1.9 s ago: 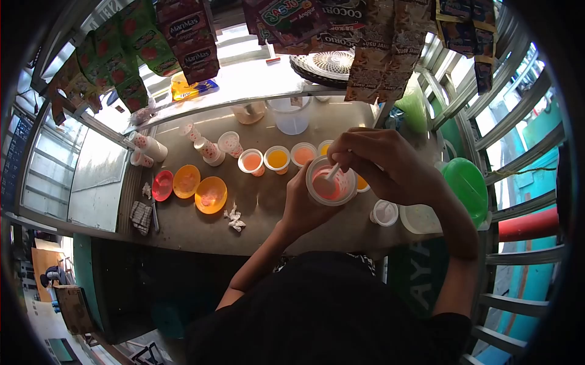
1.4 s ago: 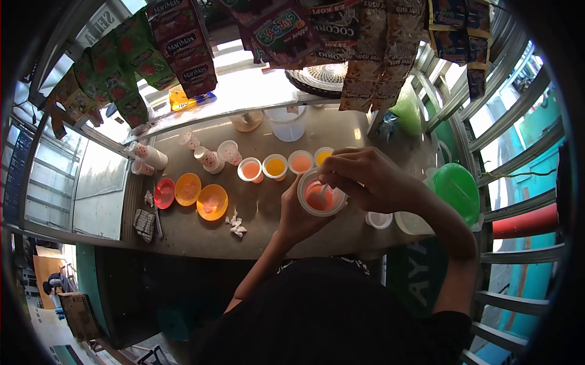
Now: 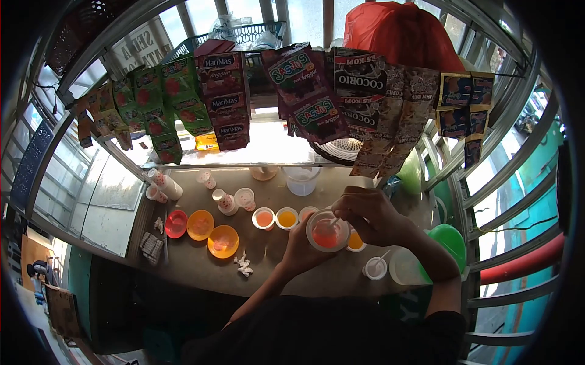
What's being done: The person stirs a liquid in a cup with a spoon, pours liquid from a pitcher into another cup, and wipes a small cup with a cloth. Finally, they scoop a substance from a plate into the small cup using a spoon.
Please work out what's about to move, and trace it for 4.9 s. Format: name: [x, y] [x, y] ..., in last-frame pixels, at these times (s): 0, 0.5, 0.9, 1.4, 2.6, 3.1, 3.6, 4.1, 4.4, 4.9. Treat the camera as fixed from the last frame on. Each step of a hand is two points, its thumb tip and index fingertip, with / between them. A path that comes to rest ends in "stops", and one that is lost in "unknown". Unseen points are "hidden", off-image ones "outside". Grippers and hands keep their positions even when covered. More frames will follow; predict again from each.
clear plastic cup with pink drink: [327, 232] [330, 222] [325, 224] [321, 224] [321, 229] [319, 232] [312, 234] [308, 235] [310, 234] [315, 237]
white plastic spoon: [333, 224] [334, 212] [329, 214] [325, 217] [322, 220] [319, 226] [311, 231] [307, 232] [311, 228] [320, 232]
left hand: [343, 247]/[331, 217] [344, 237]/[333, 208] [340, 239]/[329, 209] [338, 239]/[327, 210] [336, 244]/[325, 214] [334, 246]/[323, 217] [327, 250]/[317, 217] [325, 251]/[314, 218] [327, 250]/[315, 218] [331, 252]/[319, 222]
right hand: [341, 218]/[336, 213] [341, 208]/[341, 204] [333, 212]/[333, 206] [332, 216]/[330, 211] [329, 222]/[327, 217] [324, 227]/[322, 221] [314, 231]/[312, 224] [312, 231]/[308, 223] [315, 228]/[312, 221] [327, 236]/[328, 231]

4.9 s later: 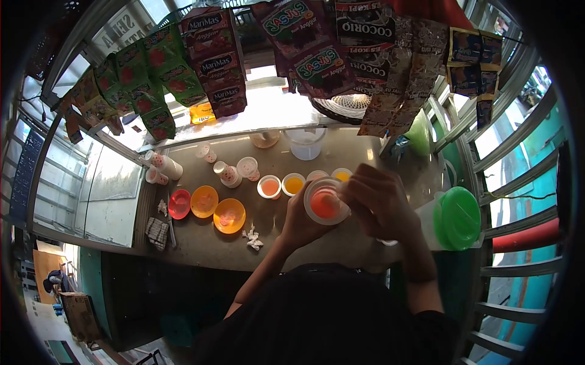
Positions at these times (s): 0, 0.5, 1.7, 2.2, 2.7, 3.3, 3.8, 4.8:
clear plastic cup with pink drink: [327, 202] [336, 209] [327, 220] [305, 218] [305, 230] [341, 267] [360, 337] outside
white plastic spoon: [335, 195] [350, 207] [340, 224] [312, 220] [314, 230] [354, 276] [370, 353] outside
left hand: [346, 217]/[331, 185] [351, 226]/[342, 194] [345, 236]/[334, 204] [323, 232]/[309, 205] [322, 246]/[311, 216] [350, 286]/[354, 257] [362, 350]/[372, 330] outside
right hand: [343, 200]/[344, 194] [364, 201]/[365, 200] [354, 215]/[353, 216] [322, 209]/[323, 210] [325, 219]/[325, 223] [375, 267]/[370, 272] [385, 350]/[382, 352] outside

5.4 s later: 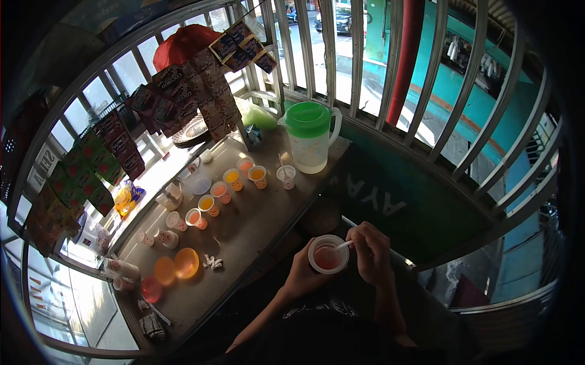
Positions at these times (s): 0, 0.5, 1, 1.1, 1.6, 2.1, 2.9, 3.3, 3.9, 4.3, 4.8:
clear plastic cup with pink drink: [328, 255] [325, 256] [314, 207] [313, 194] [301, 158] [273, 157] [236, 187] [229, 198] [235, 187] [239, 182] [238, 180]
white plastic spoon: [341, 247] [335, 248] [322, 198] [320, 177] [306, 134] [273, 137] [227, 164] [223, 185] [229, 171] [233, 168] [239, 165]
left hand: [343, 268]/[334, 243] [338, 270]/[331, 244] [329, 217]/[319, 197] [328, 203]/[318, 184] [315, 163]/[303, 150] [290, 157]/[273, 147] [253, 185]/[233, 177] [247, 194]/[226, 187] [252, 181]/[231, 177] [255, 178]/[235, 174] unknown
right hand: [353, 235]/[351, 239] [347, 237]/[344, 242] [329, 182]/[330, 193] [329, 163]/[329, 173] [311, 122]/[312, 130] [275, 129]/[278, 131] [229, 164]/[228, 160] [220, 180]/[220, 178] [227, 163]/[227, 163] [231, 163]/[232, 164] [235, 154]/[239, 156]

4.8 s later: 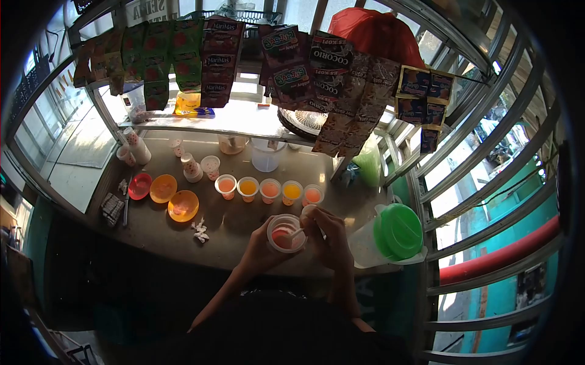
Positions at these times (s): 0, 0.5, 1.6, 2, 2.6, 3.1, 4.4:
clear plastic cup with pink drink: [282, 234] [284, 230] [287, 217] [288, 209] [292, 215] [298, 218] [282, 218]
white plastic spoon: [295, 234] [294, 226] [296, 214] [299, 197] [305, 205] [311, 207] [288, 209]
right hand: [305, 219]/[307, 224] [302, 215]/[302, 216] [302, 201]/[302, 203] [312, 182]/[310, 187] [314, 190]/[313, 195] [323, 197]/[323, 199] [298, 191]/[296, 195]

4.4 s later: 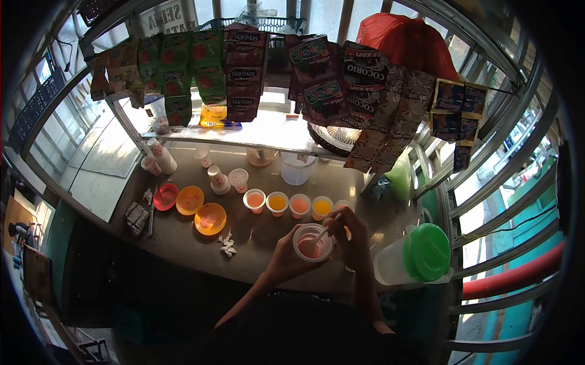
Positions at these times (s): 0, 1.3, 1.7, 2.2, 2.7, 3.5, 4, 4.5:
clear plastic cup with pink drink: [313, 243] [311, 219] [313, 238] [310, 254] [314, 268] [331, 280] [328, 283] [283, 268]
white plastic spoon: [320, 236] [319, 221] [325, 236] [321, 246] [322, 258] [341, 265] [336, 268] [287, 253]
left hand: [328, 259]/[316, 230] [327, 229]/[310, 200] [324, 255]/[319, 227] [307, 279]/[320, 248] [300, 295]/[322, 257] [326, 301]/[338, 263] [321, 304]/[336, 275] [280, 291]/[293, 260]
right hand: [331, 219]/[329, 222] [326, 223]/[326, 219] [340, 225]/[339, 225] [331, 234]/[331, 237] [330, 247]/[330, 248] [353, 250]/[352, 254] [346, 253]/[344, 257] [291, 244]/[291, 244]

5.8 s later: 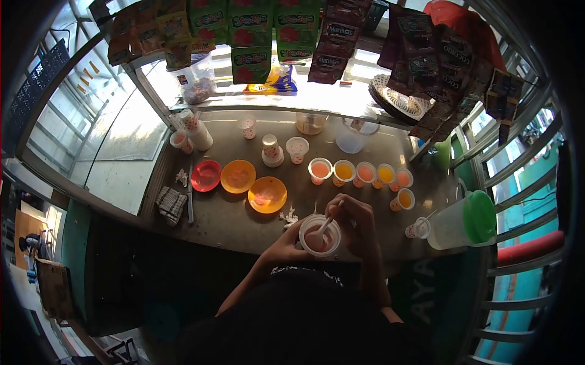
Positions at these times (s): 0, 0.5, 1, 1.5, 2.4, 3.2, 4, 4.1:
clear plastic cup with pink drink: [320, 235] [336, 238] [336, 234] [343, 221] [348, 230] [367, 226] [424, 210] [428, 209]
white plastic spoon: [324, 225] [345, 224] [354, 222] [357, 217] [359, 227] [383, 223] [440, 198] [444, 201]
left hand: [319, 257]/[326, 221] [333, 260]/[344, 226] [335, 259]/[347, 226] [351, 234]/[352, 204] [353, 249]/[353, 218] [374, 242]/[372, 211] [431, 223]/[425, 195] [436, 222]/[428, 195]
right hand: [329, 209]/[330, 213] [352, 210]/[353, 214] [361, 211]/[361, 217] [364, 213]/[365, 211] [371, 214]/[370, 217] [395, 213]/[396, 216] [446, 191]/[446, 193] [451, 190]/[449, 193]

